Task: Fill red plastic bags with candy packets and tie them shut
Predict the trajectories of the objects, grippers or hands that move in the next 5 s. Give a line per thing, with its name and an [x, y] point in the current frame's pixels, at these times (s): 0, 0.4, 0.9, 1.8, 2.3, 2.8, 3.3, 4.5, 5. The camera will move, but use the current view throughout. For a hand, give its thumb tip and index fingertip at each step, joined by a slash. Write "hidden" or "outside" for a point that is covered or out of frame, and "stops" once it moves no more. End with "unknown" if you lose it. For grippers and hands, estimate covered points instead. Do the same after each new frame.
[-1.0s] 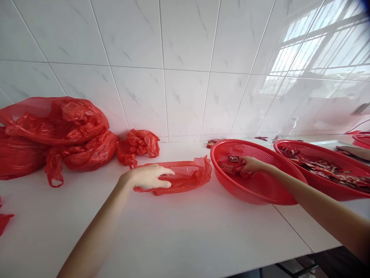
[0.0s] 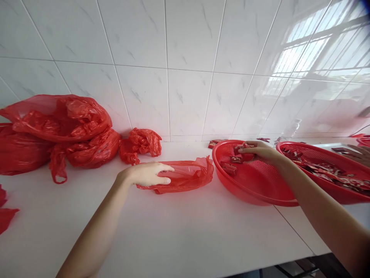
red plastic bag: [180, 175] [177, 179] [174, 179] [175, 172] [172, 173] [174, 175] [171, 172] [173, 172] [185, 173]
handful of red candy packets: [244, 152] [185, 167] [177, 179] [179, 168] hidden hidden hidden [173, 174] hidden
left hand: [170, 180]/[173, 170] [162, 176]/[167, 169] unknown
right hand: [238, 151]/[245, 151] [182, 172]/[187, 165] [182, 164]/[185, 159] [199, 149]/[196, 144] [196, 145]/[195, 141] [199, 149]/[196, 135] [201, 142]/[199, 133] [186, 133]/[181, 144] [209, 122]/[207, 139]

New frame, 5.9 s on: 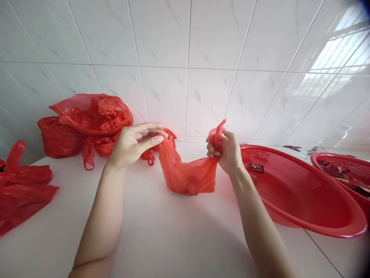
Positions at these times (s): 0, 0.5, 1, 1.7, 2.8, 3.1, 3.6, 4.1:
red plastic bag: [188, 175] [189, 185] [189, 183] [188, 182] [188, 179] [188, 180] [183, 173] [182, 170]
left hand: [165, 139]/[165, 129] [193, 156]/[198, 155] [191, 149]/[194, 149] [191, 148]/[181, 160] [180, 147]/[190, 152] [181, 148]/[184, 149] [171, 151]/[172, 152] [186, 151]/[187, 144]
right hand: [218, 132]/[212, 141] [191, 152]/[198, 160] [191, 160]/[193, 162] [193, 164]/[199, 166] [194, 154]/[188, 154] [197, 160]/[193, 161] [206, 177]/[203, 182] [196, 143]/[197, 146]

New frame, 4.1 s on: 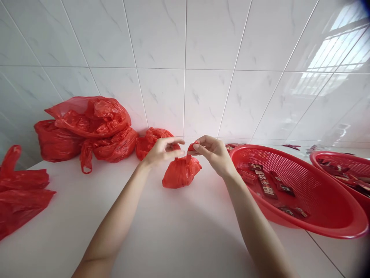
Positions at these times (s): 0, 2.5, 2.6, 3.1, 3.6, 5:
red plastic bag: [181, 172] [61, 179] stops
red plastic bag: [144, 146] [144, 146] [144, 146] [147, 146] [143, 151] [197, 150]
left hand: [185, 153]/[186, 146] [38, 158]/[32, 155] [43, 153]/[35, 145] [155, 157]/[149, 149] [135, 145]/[135, 142] [175, 137]/[177, 140]
right hand: [194, 144]/[196, 147] [240, 162]/[231, 155] [240, 161]/[231, 155] [232, 162]/[225, 157] [215, 163]/[210, 158] [245, 142]/[239, 127]

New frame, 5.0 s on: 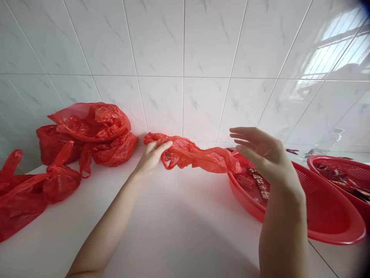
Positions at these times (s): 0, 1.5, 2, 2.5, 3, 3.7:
red plastic bag: [192, 155] [177, 179] [180, 190] [183, 200] [184, 199] [190, 200]
left hand: [172, 142]/[174, 145] [160, 181]/[158, 187] [158, 197]/[165, 190] unknown
right hand: [239, 147]/[233, 133] [198, 185]/[197, 191] [204, 196]/[202, 194] [206, 196]/[204, 205] [214, 205]/[208, 198] [213, 195]/[212, 199]

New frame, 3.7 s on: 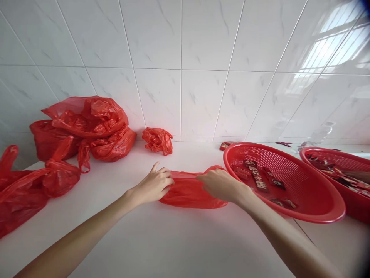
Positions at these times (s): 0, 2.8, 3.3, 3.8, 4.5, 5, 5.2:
red plastic bag: [190, 190] [190, 190] [190, 190] [190, 190] [190, 190] [192, 196] [191, 198]
handful of red candy packets: [261, 179] hidden [265, 177] [291, 200] [263, 160] [195, 176] [191, 182]
left hand: [168, 186]/[173, 189] [220, 256]/[220, 257] [220, 256]/[221, 257] [220, 256]/[221, 258] [199, 204]/[203, 206] [168, 192]/[169, 188] [164, 194]/[168, 186]

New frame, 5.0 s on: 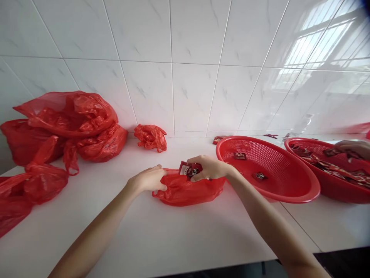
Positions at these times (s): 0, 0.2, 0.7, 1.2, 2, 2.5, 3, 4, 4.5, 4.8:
red plastic bag: [188, 190] [187, 192] [187, 190] [186, 182] [179, 166] [180, 170] [190, 171] [190, 180] [191, 180] [192, 184]
handful of red candy packets: [191, 170] [187, 176] [195, 187] [191, 184] [175, 167] hidden hidden hidden hidden hidden
right hand: [193, 182]/[192, 175] [191, 186]/[186, 178] [187, 186]/[180, 173] [202, 176]/[193, 166] [216, 135]/[214, 131] [211, 138]/[211, 129] [199, 144]/[202, 127] [187, 153]/[200, 161] [193, 140]/[194, 158] [191, 143]/[192, 158]

